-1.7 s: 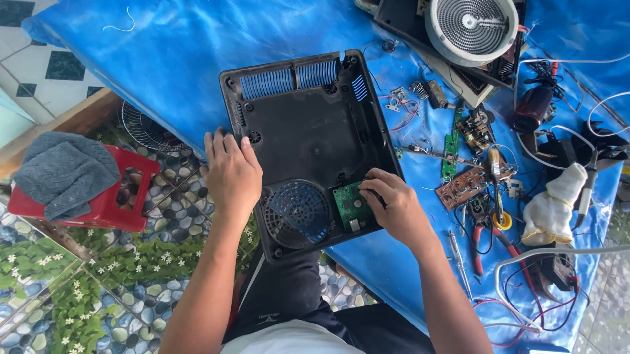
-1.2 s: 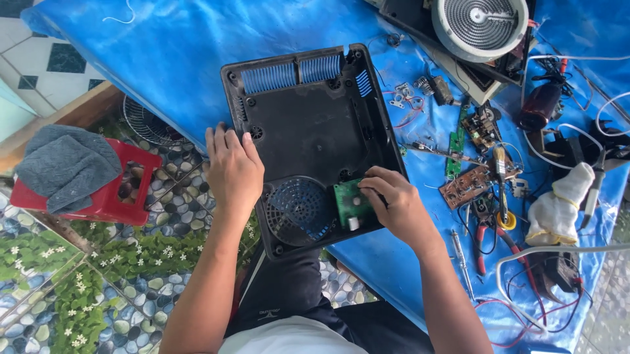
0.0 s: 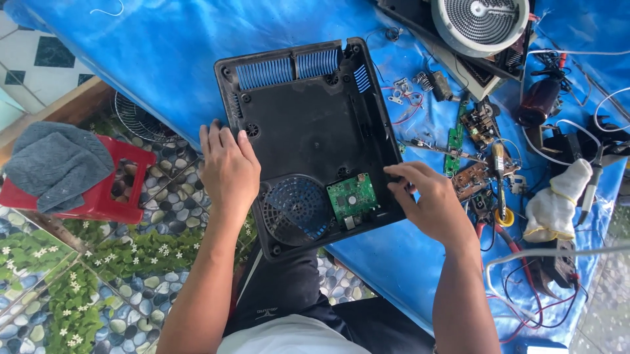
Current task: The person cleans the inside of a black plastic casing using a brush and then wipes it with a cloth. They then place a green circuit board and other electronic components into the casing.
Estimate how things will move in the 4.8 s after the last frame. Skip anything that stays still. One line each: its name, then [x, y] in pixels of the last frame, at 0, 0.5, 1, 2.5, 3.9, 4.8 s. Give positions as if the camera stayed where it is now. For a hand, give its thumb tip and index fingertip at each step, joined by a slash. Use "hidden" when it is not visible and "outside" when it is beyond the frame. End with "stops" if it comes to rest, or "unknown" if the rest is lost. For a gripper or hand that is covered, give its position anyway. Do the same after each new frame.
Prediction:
square green circuit board with ports: [352, 200] [351, 198] [353, 205] [370, 204] [354, 195] [353, 198]
right hand: [390, 188]/[384, 169] [348, 224]/[356, 217] [369, 220]/[373, 224] [372, 192]/[353, 176] [350, 213]/[346, 183] [350, 214]/[345, 186]

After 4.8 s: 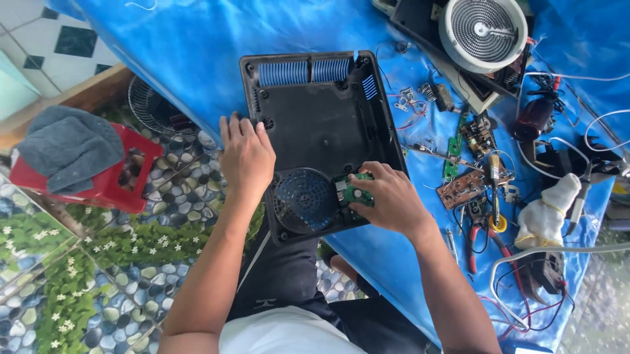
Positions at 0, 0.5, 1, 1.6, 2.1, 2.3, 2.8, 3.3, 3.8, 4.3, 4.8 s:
black plastic casing: [322, 146] [322, 146] [323, 144] [327, 143] [336, 136] [340, 134] [341, 129] stops
square green circuit board with ports: [357, 195] [360, 195] [359, 194] [357, 193] [361, 185] [361, 185] [361, 185] [361, 185] [359, 180] stops
left hand: [259, 124]/[245, 123] [257, 126]/[249, 125] [259, 123]/[253, 123] [260, 119]/[253, 121] [279, 98]/[267, 100] [285, 88]/[272, 90] [285, 93]/[274, 94] [286, 93]/[277, 95] stops
right hand: [354, 208]/[350, 182] [371, 203]/[372, 171] [363, 207]/[366, 175] [343, 190]/[344, 164] [388, 179]/[392, 163] [389, 193]/[397, 171] [392, 199]/[395, 184] [345, 218]/[345, 195] [352, 211]/[350, 187] [348, 208]/[355, 181] [337, 177]/[347, 165]

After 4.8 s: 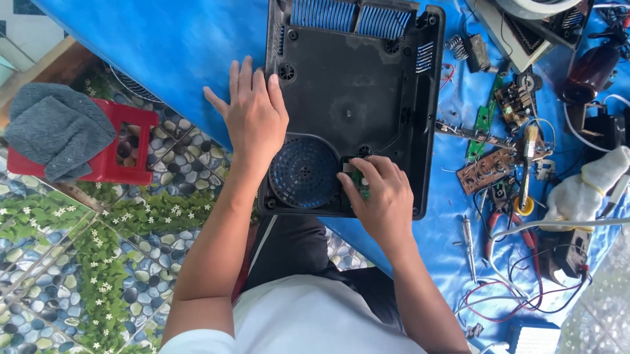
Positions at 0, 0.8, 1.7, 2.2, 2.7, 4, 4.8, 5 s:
square green circuit board with ports: [363, 181] [365, 180] [363, 185] [362, 185] [361, 186] [389, 187] stops
right hand: [342, 176]/[353, 162] [356, 165]/[359, 175] [346, 173]/[352, 167] [342, 173]/[352, 164] [343, 172]/[352, 165] [361, 169]/[371, 141] [486, 177]/[511, 160] [470, 192]/[499, 174]

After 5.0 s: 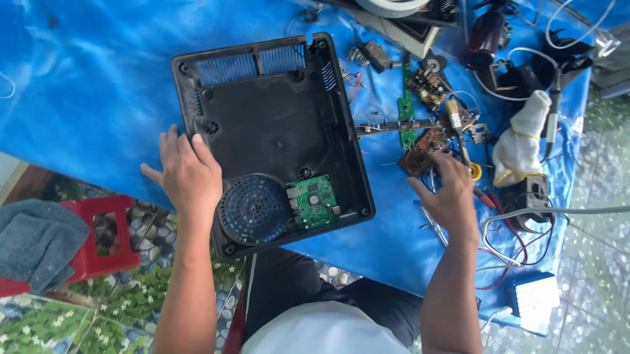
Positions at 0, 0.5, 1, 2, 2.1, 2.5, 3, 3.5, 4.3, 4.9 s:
black plastic casing: [273, 147] [273, 147] [273, 147] [271, 146] [273, 145] [264, 146] [253, 144] [246, 143] stops
long dark circuit board: [396, 126] [395, 126] [396, 131] [398, 130] [398, 130] [398, 130] [398, 130] [397, 129] [424, 150] [398, 165]
small green circuit board with wire: hidden hidden hidden hidden hidden [349, 137] [349, 137] [349, 137] [367, 145] [385, 153]
left hand: [196, 137]/[193, 139] [193, 137]/[189, 137] [194, 136]/[190, 137] [195, 136]/[190, 139] [196, 135]/[191, 137] [176, 127]/[172, 136] [171, 139]/[161, 128] [171, 136]/[161, 130] [170, 137]/[164, 135] [170, 139]/[164, 137]
right hand: [410, 178]/[430, 154] [414, 142]/[427, 124] [424, 147]/[434, 134] [410, 169]/[419, 154] [394, 173]/[404, 159] [355, 197]/[358, 177] [339, 198]/[341, 178] [356, 151]/[367, 115] [396, 179]/[395, 155] [417, 161]/[411, 165]

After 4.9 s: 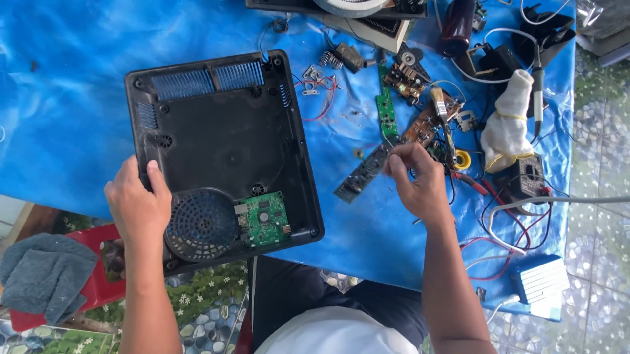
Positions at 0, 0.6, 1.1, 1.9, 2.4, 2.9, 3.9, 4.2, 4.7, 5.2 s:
small green circuit board with wire: [359, 153] [365, 158] [352, 171] [334, 190] [345, 190] [389, 156] [292, 177] [289, 183] stops
right hand: [394, 158]/[389, 162] [384, 163]/[379, 159] [376, 218]/[371, 212] [333, 204]/[338, 173] [355, 187]/[355, 169] [397, 168]/[402, 171] [302, 187]/[302, 180] [291, 197]/[295, 189] [298, 200]/[294, 175] [296, 198]/[293, 173]

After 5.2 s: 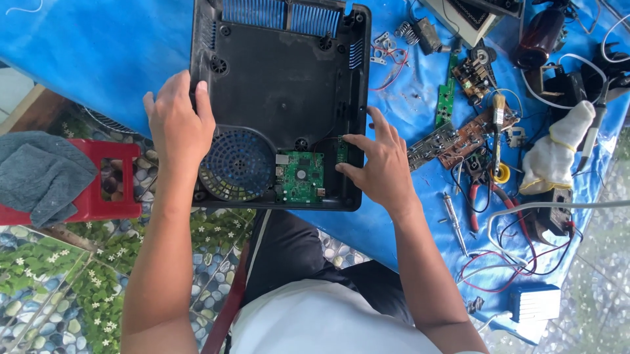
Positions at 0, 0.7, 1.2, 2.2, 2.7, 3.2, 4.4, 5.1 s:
right hand: [339, 166]/[344, 140] [339, 168]/[341, 142] [337, 167]/[341, 142] [338, 166]/[345, 135] [336, 165]/[342, 135] [338, 164]/[344, 135] [337, 166]/[339, 133] [315, 146]/[314, 144]

